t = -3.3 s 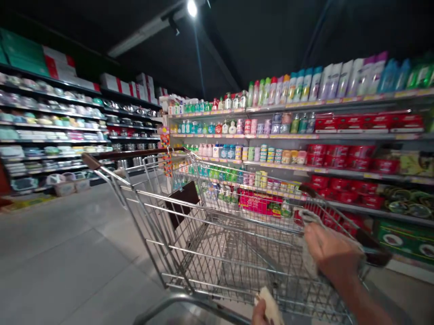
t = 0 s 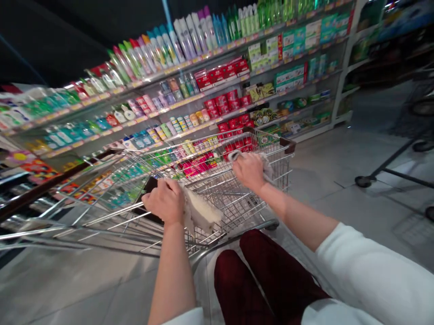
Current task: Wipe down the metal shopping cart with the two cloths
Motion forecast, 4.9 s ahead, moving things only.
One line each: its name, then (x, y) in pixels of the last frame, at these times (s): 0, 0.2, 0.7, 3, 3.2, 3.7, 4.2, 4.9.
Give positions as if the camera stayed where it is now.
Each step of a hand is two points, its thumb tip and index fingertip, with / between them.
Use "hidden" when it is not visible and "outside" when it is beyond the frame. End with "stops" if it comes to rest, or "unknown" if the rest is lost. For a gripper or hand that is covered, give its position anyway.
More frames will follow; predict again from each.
cream cloth: (199, 210) (198, 217) (190, 212) (161, 223) (200, 203) (221, 199) (213, 198) (144, 227)
grey cloth: (261, 164) (181, 176) (248, 151) (268, 145) (259, 146) (215, 162) (246, 153) (262, 145)
metal shopping cart: (200, 194) (196, 190) (200, 185) (208, 196) (212, 191) (211, 189) (206, 188) (193, 189)
left hand: (165, 181)/(168, 186) (163, 183)/(164, 186) (159, 187)/(161, 189) (129, 195)/(137, 201) (177, 177)/(181, 184) (202, 168)/(202, 175) (197, 171)/(196, 177) (110, 201)/(114, 210)
right hand: (232, 162)/(234, 163) (185, 184)/(188, 181) (247, 158)/(247, 159) (265, 147)/(269, 153) (252, 155)/(254, 157) (213, 170)/(216, 170) (243, 158)/(245, 158) (259, 153)/(260, 153)

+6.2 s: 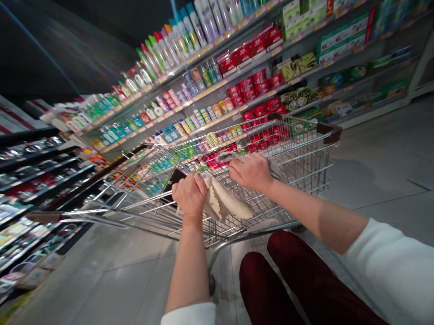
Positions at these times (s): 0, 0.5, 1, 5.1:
cream cloth: (224, 200) (168, 221) (168, 221) (182, 206)
grey cloth: (231, 160) (300, 144) (308, 135) hidden
left hand: (195, 177)/(196, 184) (139, 197)/(142, 205) (156, 187)/(153, 197) (199, 172)/(204, 179)
right hand: (230, 167)/(233, 166) (293, 143)/(295, 143) (305, 136)/(306, 139) unknown

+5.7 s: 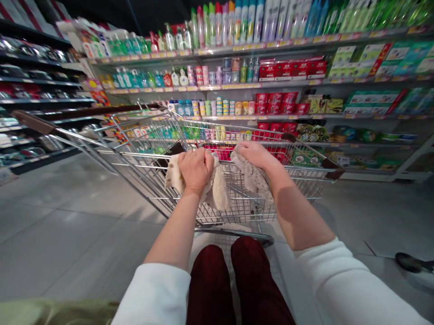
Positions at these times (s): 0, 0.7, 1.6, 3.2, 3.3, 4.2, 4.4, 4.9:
cream cloth: (214, 185) (215, 201) (204, 192) (171, 187) (181, 196) (160, 196) (157, 191) (143, 193)
metal shopping cart: (217, 172) (225, 171) (227, 171) stops
left hand: (206, 151)/(206, 161) (226, 204)/(227, 198) (211, 197)/(213, 194) (185, 192)/(181, 187) (192, 198)/(189, 194) (173, 199)/(167, 193) (164, 194)/(157, 190) unknown
right hand: (241, 146)/(239, 151) (235, 151)/(238, 160) stops

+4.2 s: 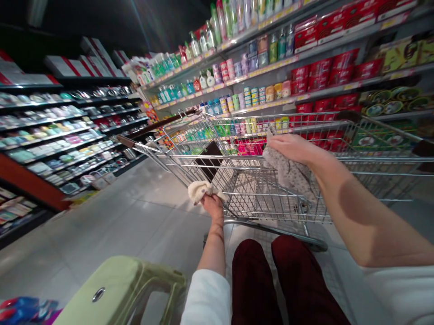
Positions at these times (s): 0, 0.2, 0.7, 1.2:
cream cloth: (201, 191) (198, 187) (188, 188) (179, 190)
left hand: (211, 194)/(206, 189) (203, 190)/(198, 186) unknown

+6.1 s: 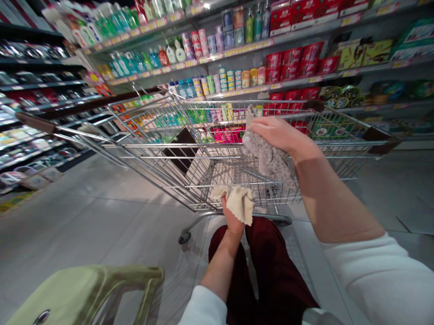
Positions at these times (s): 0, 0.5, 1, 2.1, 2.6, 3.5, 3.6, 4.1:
cream cloth: hidden (255, 210) (265, 198) (267, 198) (226, 127) (235, 131) stops
grey cloth: (267, 153) (268, 153) (268, 154) (267, 159) (261, 162) (254, 192) stops
metal shopping cart: (231, 153) (231, 153) (230, 154) (233, 156) (229, 158) (222, 165) stops
right hand: (251, 126)/(259, 134) (251, 125)/(259, 133) (251, 125)/(260, 133) (248, 126)/(253, 137) (245, 129)/(246, 136) (253, 200)/(246, 202) (254, 201)/(246, 203) (256, 207)/(248, 207)

